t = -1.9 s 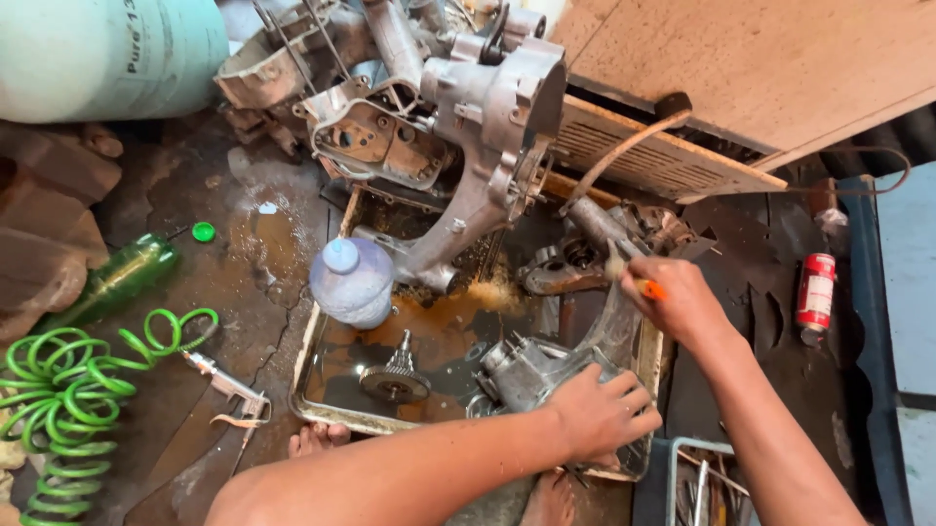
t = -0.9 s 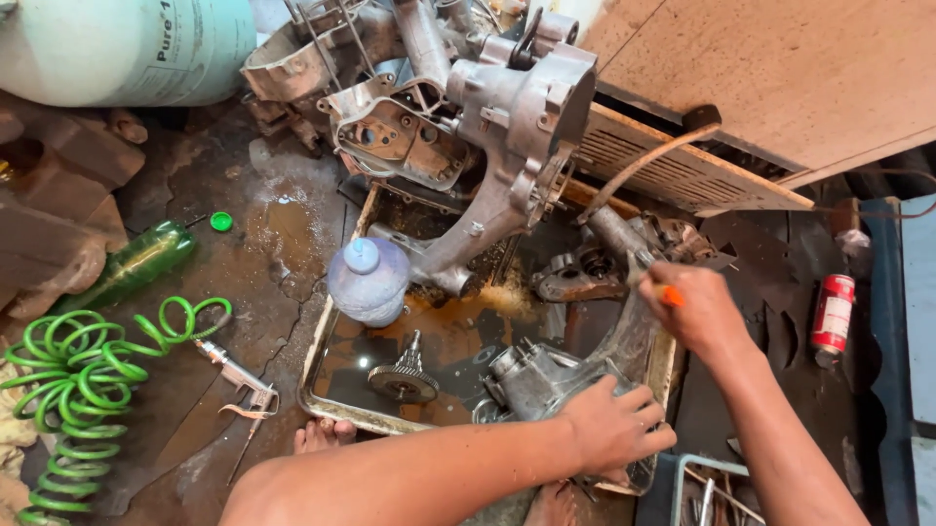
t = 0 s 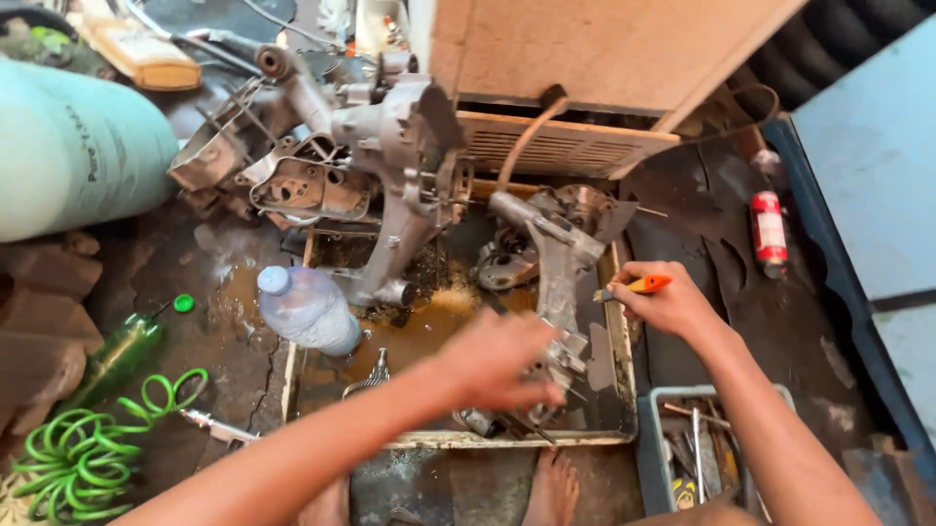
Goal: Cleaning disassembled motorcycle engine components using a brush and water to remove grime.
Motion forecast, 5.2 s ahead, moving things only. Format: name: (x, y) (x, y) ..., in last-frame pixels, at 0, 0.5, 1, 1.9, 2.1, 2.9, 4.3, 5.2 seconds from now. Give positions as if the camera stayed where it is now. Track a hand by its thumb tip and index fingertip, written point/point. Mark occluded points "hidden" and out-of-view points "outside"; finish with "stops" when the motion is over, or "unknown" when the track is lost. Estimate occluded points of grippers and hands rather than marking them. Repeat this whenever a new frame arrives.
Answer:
orange-handled paintbrush: (635, 286) (651, 303) (493, 289) (430, 266) (501, 240) (652, 315) (597, 291) (604, 278)
clear plastic water bottle: (310, 310) (310, 310) (316, 311) (348, 297) (367, 251) (522, 261) (454, 295) (442, 300)
left hand: (568, 400)/(558, 339) (325, 278)/(286, 222) (320, 296)/(276, 254) (361, 303)/(326, 252) (372, 250)/(322, 188) (526, 303)/(526, 235) (480, 315)/(461, 252) (535, 425)/(574, 404)
right hand: (613, 293)/(613, 296) (632, 306)/(631, 304) (470, 290)/(468, 282) (405, 264)/(400, 261) (470, 230)/(460, 225) (615, 290)/(612, 280) (575, 284)/(573, 280) (575, 270)/(588, 285)

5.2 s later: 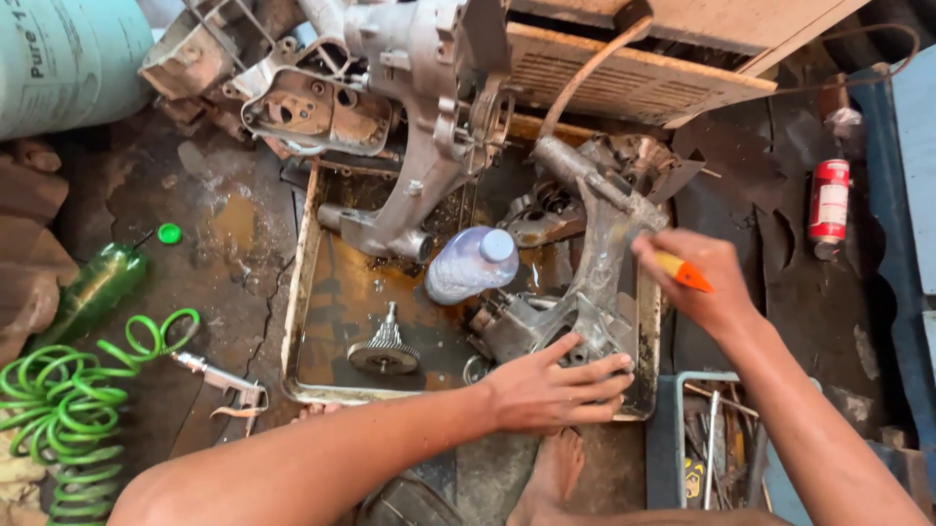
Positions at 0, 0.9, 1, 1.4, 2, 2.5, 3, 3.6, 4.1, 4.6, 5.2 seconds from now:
orange-handled paintbrush: (668, 263) (627, 288) (635, 273) (632, 276) (638, 290) (638, 289) (635, 281) (625, 278) (633, 254) (628, 253) (607, 245)
left hand: (563, 415)/(613, 402) (580, 405)/(612, 402) (582, 404)/(614, 402) (584, 404)/(615, 404) (586, 397)/(615, 400) (583, 389)/(604, 401) (571, 391)/(606, 401) (572, 413)/(609, 409) (583, 403)/(612, 408) (586, 407)/(608, 407) (610, 409)/(625, 349)
right hand: (635, 249)/(646, 267) (604, 290)/(624, 296) (608, 270)/(612, 277) (609, 271)/(626, 286) (620, 294)/(632, 304) (617, 299)/(632, 302) (615, 303)/(613, 290) (598, 279)/(618, 293) (610, 250)/(620, 262) (606, 235)/(616, 245) (591, 237)/(605, 249)

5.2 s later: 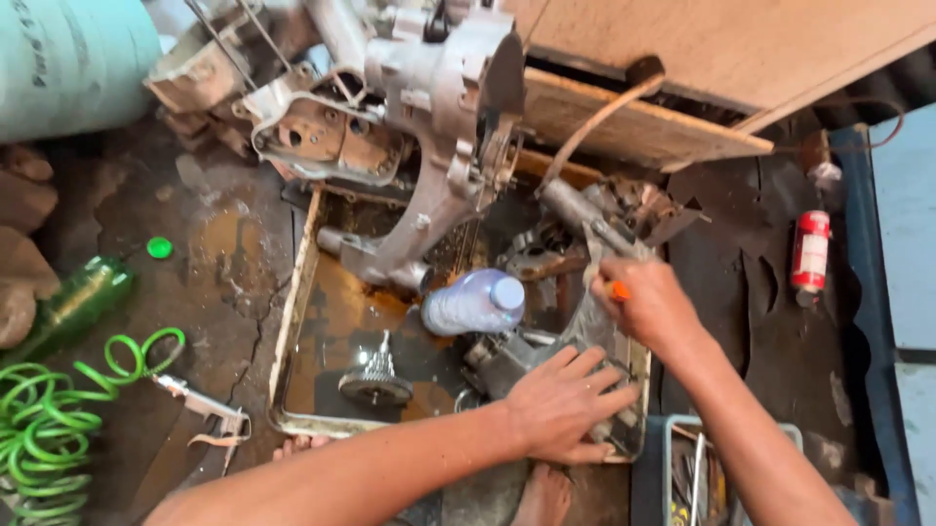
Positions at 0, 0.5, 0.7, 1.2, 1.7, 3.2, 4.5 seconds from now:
orange-handled paintbrush: (611, 286) (615, 289) (597, 297) (622, 280) (637, 183) (639, 200) (625, 188)
grey crankcase half with hose: (588, 333) (600, 331) (601, 338) (599, 334) (596, 332) (608, 328) (605, 325)
left hand: (608, 454)/(625, 393) (615, 428)/(612, 394) (615, 428)/(611, 394) (616, 424)/(609, 392) stops
right hand: (596, 278)/(609, 290) (598, 269)/(609, 280) (584, 286)/(600, 302) (608, 262)/(615, 278) (612, 195)/(621, 212) (612, 190)/(623, 214) (601, 177)/(607, 203)

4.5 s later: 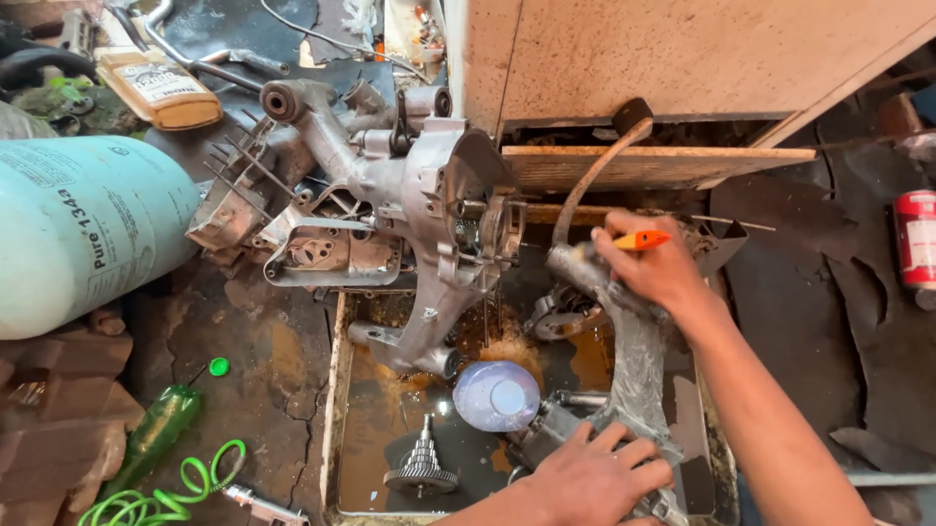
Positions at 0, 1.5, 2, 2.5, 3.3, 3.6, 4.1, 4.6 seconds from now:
orange-handled paintbrush: (626, 243) (580, 286) (599, 290) (748, 320) outside (792, 429) (730, 417) (697, 437)
grey crankcase half with hose: (635, 399) (630, 402) (628, 404) (627, 411) (651, 447) (649, 441) (634, 422) (644, 408)
left hand: (664, 521)/(657, 485) (663, 520)/(664, 488) outside/(665, 480) outside/(652, 463) (669, 522)/(644, 465) (657, 518)/(635, 454) outside/(638, 464) outside/(632, 502)
right hand: (597, 235)/(611, 261) (553, 274)/(574, 288) (571, 281)/(597, 293) (711, 300)/(761, 324) (910, 503)/(925, 505) (764, 430)/(763, 441) (722, 408)/(718, 406) (691, 423)/(685, 422)

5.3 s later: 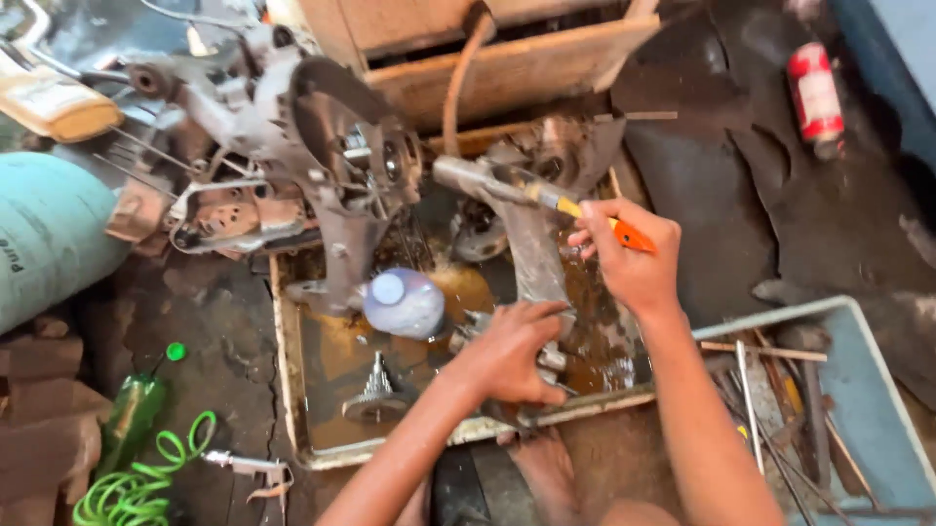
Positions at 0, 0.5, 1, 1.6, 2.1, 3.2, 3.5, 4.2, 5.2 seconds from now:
orange-handled paintbrush: (588, 218) (546, 201) (543, 223) (532, 189) (534, 170) (535, 177) (532, 171) (514, 168) (522, 160)
left hand: (559, 401)/(549, 348) (569, 402)/(557, 341) (565, 406)/(557, 344) (569, 404)/(572, 327) (558, 399)/(568, 332) (560, 385)/(567, 335) (561, 376)/(568, 337) (566, 369)/(569, 341) (569, 372)/(567, 339)
right hand: (585, 207)/(579, 220) (543, 192)/(540, 211) (550, 210)/(542, 238) (515, 202)/(523, 205) (509, 185)/(514, 187) (507, 189)/(541, 192) (500, 186)/(536, 190) (485, 187)/(509, 191) (500, 177)/(533, 187)

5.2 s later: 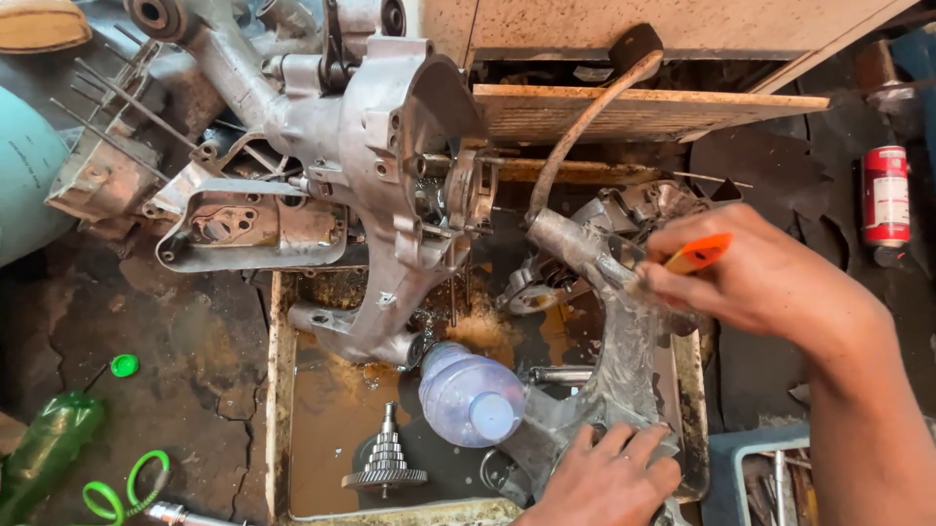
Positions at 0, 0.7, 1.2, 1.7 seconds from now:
orange-handled paintbrush: (679, 263) (772, 311) (780, 295) (781, 306)
right hand: (639, 275)/(688, 301) (709, 319)/(723, 341) (710, 293)/(729, 319) (718, 299)/(742, 323)

